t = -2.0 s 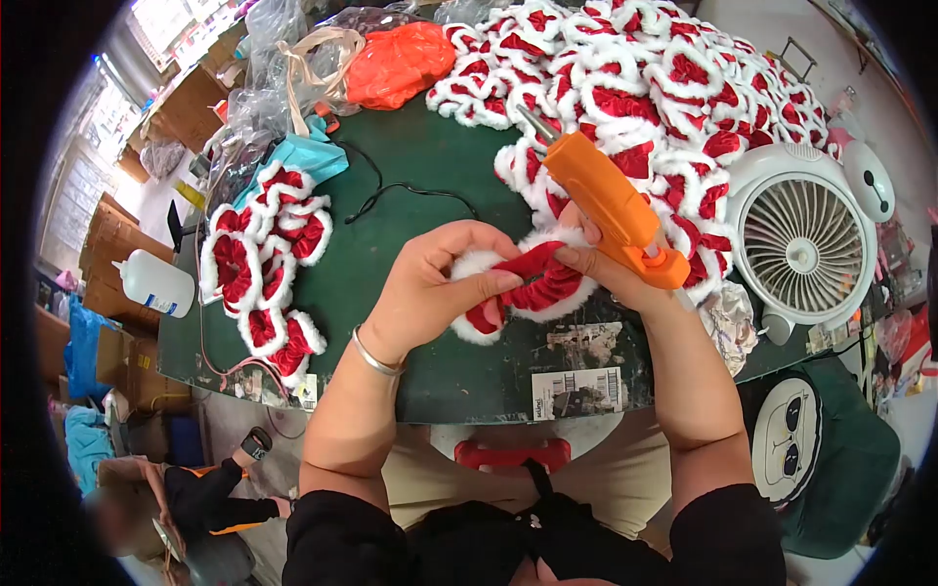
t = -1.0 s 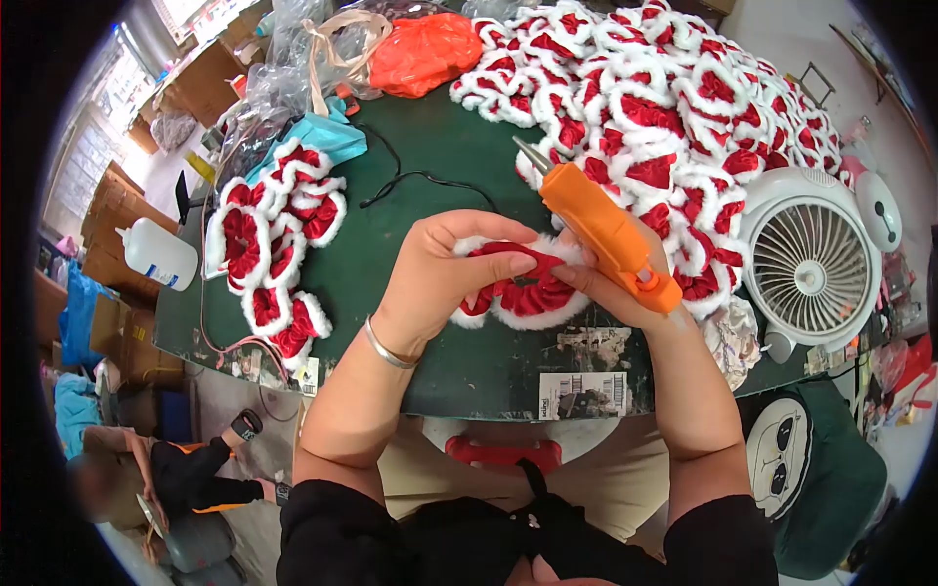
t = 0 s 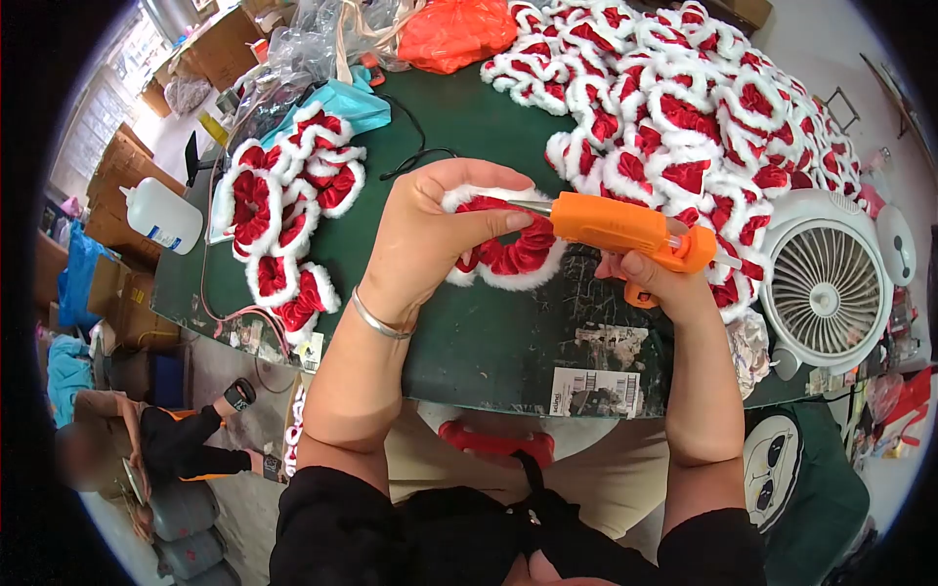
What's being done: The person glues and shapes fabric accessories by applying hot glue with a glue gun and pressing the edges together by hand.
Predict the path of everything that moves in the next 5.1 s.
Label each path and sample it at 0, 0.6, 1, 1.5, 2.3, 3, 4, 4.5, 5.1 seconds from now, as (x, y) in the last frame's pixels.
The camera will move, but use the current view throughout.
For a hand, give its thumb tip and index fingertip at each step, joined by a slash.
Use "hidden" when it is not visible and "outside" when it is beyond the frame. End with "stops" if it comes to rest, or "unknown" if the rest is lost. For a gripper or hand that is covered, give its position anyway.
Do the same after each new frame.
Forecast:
orange hot glue gun: (619, 227) (621, 227) (622, 225) (620, 231) (620, 235) (640, 206) (659, 193) (678, 206) (659, 180)
red scrunchie with white fur trim: (506, 237) (506, 239) (503, 238) (503, 242) (496, 243) (563, 262) (284, 155) (280, 142) (280, 142)
red scrunchie with white fur trim: (575, 155) (575, 155) (575, 155) (575, 155) (575, 155) (575, 155) (575, 155) (592, 159) (584, 213)
left hand: (520, 222)/(522, 183) (518, 222)/(524, 186) (518, 220)/(520, 192) (515, 221)/(518, 186) (507, 219)/(511, 186) (555, 229)/(548, 175) (306, 159)/(301, 143) (575, 157)/(560, 148) (550, 209)/(557, 185)
right hand: (624, 260)/(603, 227) (621, 262)/(605, 232) (624, 257)/(611, 229) (613, 272)/(609, 250) (614, 276)/(598, 232) (581, 253)/(603, 213) (613, 210)/(636, 215) (631, 212)/(654, 223) (617, 205)/(632, 177)

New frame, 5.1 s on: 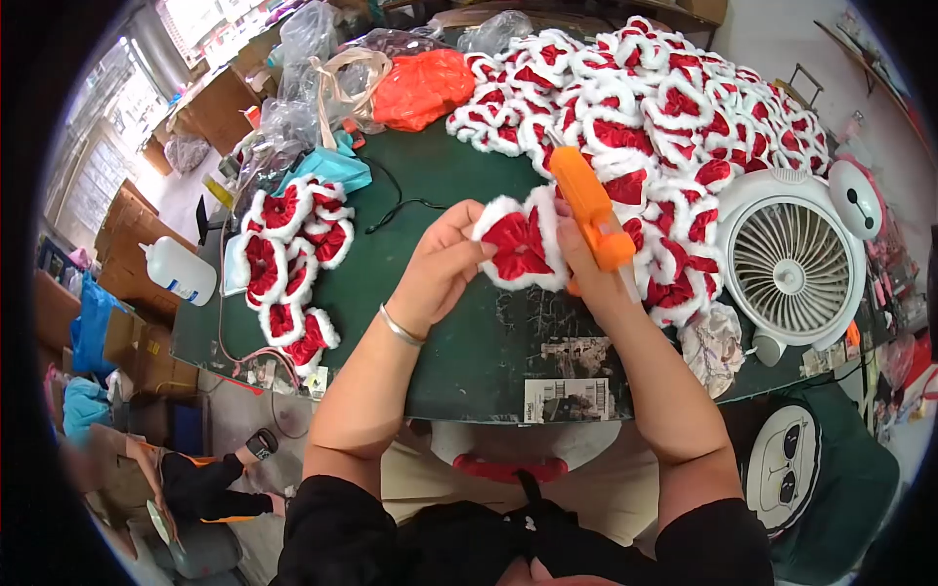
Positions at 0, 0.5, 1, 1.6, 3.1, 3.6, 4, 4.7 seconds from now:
orange hot glue gun: (588, 202) (594, 207) (584, 212) (598, 214) (582, 220) (568, 232) (553, 244) (551, 244)
red scrunchie with white fur trim: (520, 243) (522, 249) (511, 253) (520, 268) (504, 270) (453, 256) (443, 264) (440, 265)
left hand: (491, 245)/(495, 224) (476, 218)/(512, 219) (511, 251)/(504, 210) (512, 258)/(508, 240) (504, 255)/(508, 238) (469, 242)/(469, 210) (465, 251)/(469, 222) (464, 253)/(470, 228)
right hand: (551, 231)/(566, 204) (548, 242)/(561, 219) (535, 254)/(558, 223) (567, 257)/(567, 222) (552, 266)/(556, 229) (564, 262)/(552, 241) (563, 267)/(545, 240) (552, 270)/(543, 247)

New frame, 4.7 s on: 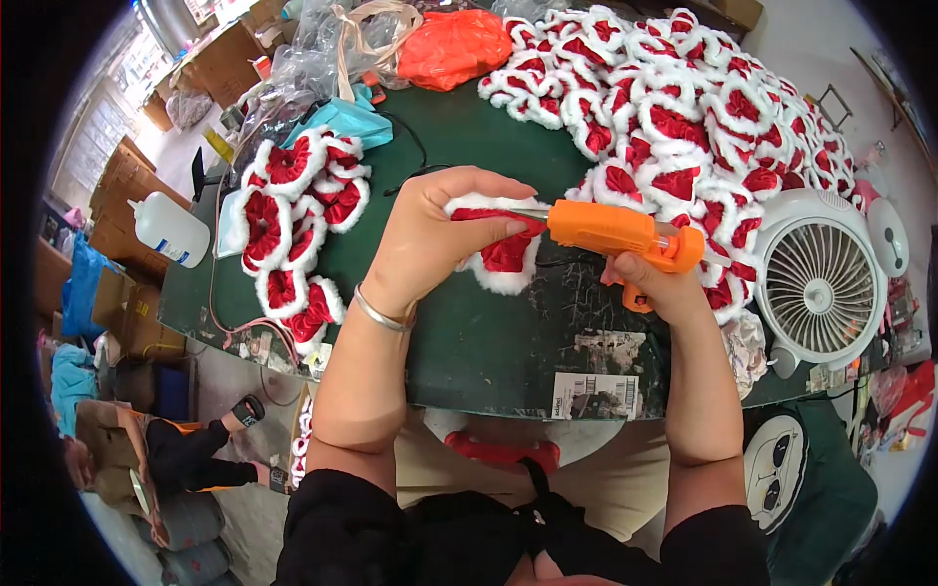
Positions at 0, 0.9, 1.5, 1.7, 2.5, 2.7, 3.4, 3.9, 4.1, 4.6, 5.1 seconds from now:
orange hot glue gun: (613, 230) (620, 231) (622, 228) (618, 230) (616, 235) (631, 228) (641, 196) (640, 193) (652, 192) (648, 190) (705, 204)
red scrunchie with white fur trim: (498, 242) (495, 241) (498, 241) (500, 245) (493, 249) (502, 245) (570, 264) (559, 260) (435, 153) (298, 164) (291, 157)
red scrunchie with white fur trim: (608, 186) (608, 186) (608, 186) (608, 186) (608, 186) (608, 186) (608, 186) (608, 186) (608, 186) (608, 186) (627, 210)
left hand: (514, 229)/(524, 200) (506, 232)/(515, 196) (511, 223)/(515, 189) (512, 232)/(519, 195) (509, 236)/(517, 203) (512, 233)/(518, 200) (569, 235)/(559, 197) (562, 223)/(562, 197) (425, 132)/(418, 111) (326, 171)/(323, 167) (601, 193)/(595, 174)
right hand: (616, 260)/(598, 232) (624, 259)/(604, 232) (635, 260)/(605, 225) (630, 263)/(599, 225) (621, 263)/(599, 233) (637, 257)/(611, 234) (596, 232)/(612, 227) (604, 223)/(618, 220) (613, 212)/(623, 215) (613, 212)/(625, 214) (658, 209)/(673, 216)

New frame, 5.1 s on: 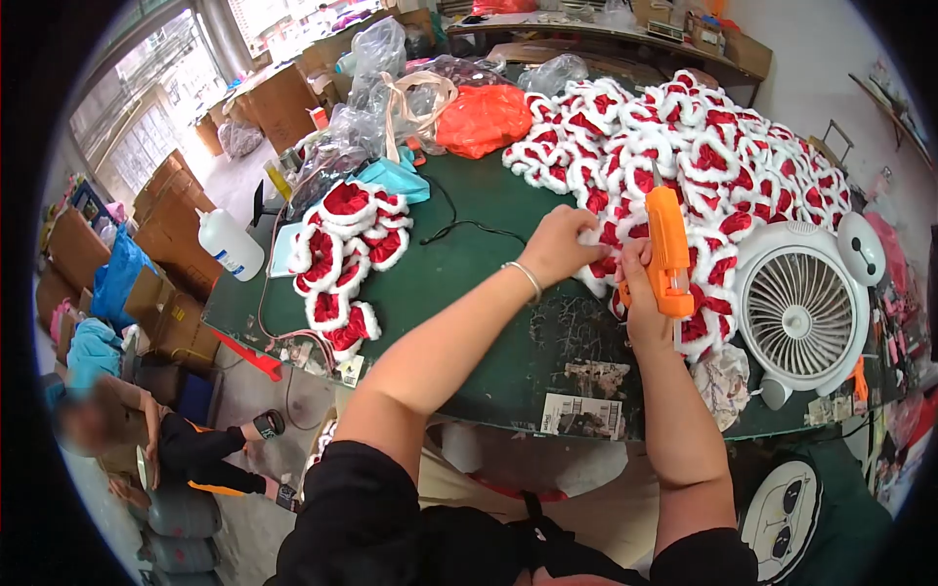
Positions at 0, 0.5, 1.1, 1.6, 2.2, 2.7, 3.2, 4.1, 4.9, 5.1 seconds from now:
orange hot glue gun: (667, 246) (651, 242) (608, 250) (619, 242) (620, 247) (614, 251) (620, 252) (611, 246) stops
red scrunchie with white fur trim: (601, 255) (576, 246) (550, 271) (556, 274) (556, 284) (553, 289) (551, 287) (558, 286) stops
left hand: (595, 247)/(591, 231) (548, 237)/(545, 222) (536, 267)/(551, 245) (551, 267)/(549, 258) (549, 286)/(550, 271) (552, 295)/(555, 283) (552, 298)/(553, 274) (555, 286)/(563, 277) (556, 297)/(559, 284) (558, 299)/(559, 286)
right hand: (627, 253)/(640, 259) (608, 252)/(625, 250) (573, 280)/(589, 254) (587, 285)/(598, 254) (590, 291)/(597, 261) (584, 290)/(594, 260) (589, 289)/(596, 259) (580, 288)/(587, 265) (581, 278)/(588, 263) (582, 277)/(589, 263)

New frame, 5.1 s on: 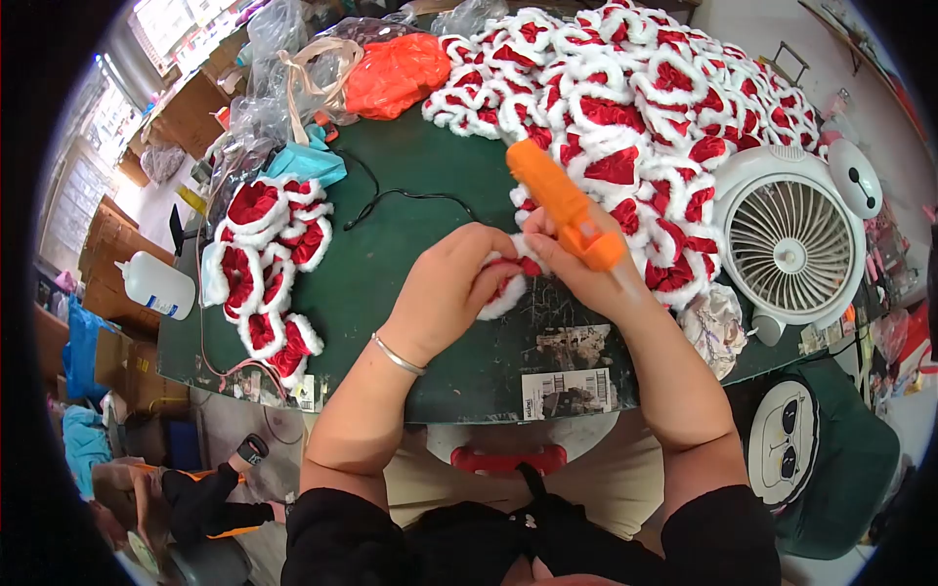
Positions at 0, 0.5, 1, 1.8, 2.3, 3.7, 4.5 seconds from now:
orange hot glue gun: (560, 199) (578, 182) (559, 191) (568, 203) (578, 198) (562, 228) (564, 234)
red scrunchie with white fur trim: (507, 275) (513, 273) (507, 273) (491, 267) (490, 276) (443, 258) (446, 259)
left hand: (509, 271)/(507, 255) (506, 260)/(513, 247) (509, 275)/(513, 260) (484, 238)/(476, 203) (481, 244)/(489, 229) (459, 244)/(447, 214) (457, 245)/(445, 215)
right hand: (535, 239)/(541, 220) (542, 235)/(544, 225) (527, 245)/(538, 233) (534, 256)/(538, 218) (540, 257)/(544, 226) (570, 260)/(549, 230) (561, 272)/(553, 251)

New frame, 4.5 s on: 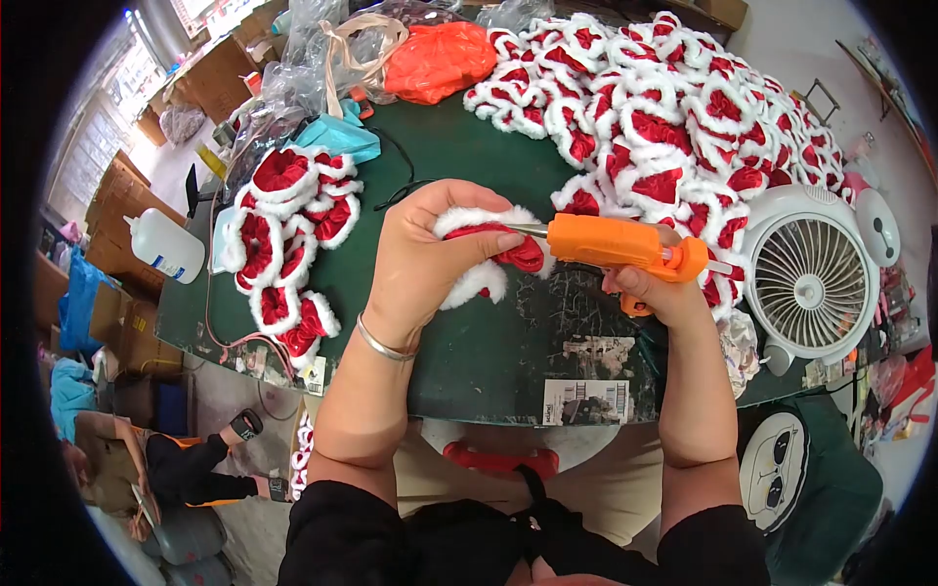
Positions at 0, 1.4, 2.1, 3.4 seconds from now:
orange hot glue gun: (616, 243) (606, 244) (624, 244) (616, 202)
red scrunchie with white fur trim: (495, 252) (495, 250) (491, 255) (536, 276)
left hand: (509, 240)/(500, 207) (510, 235)/(503, 205) (502, 238)/(499, 208) (533, 230)/(549, 217)
right hand: (611, 281)/(601, 258) (592, 286)/(595, 258) (620, 287)/(619, 263) (573, 267)/(582, 248)

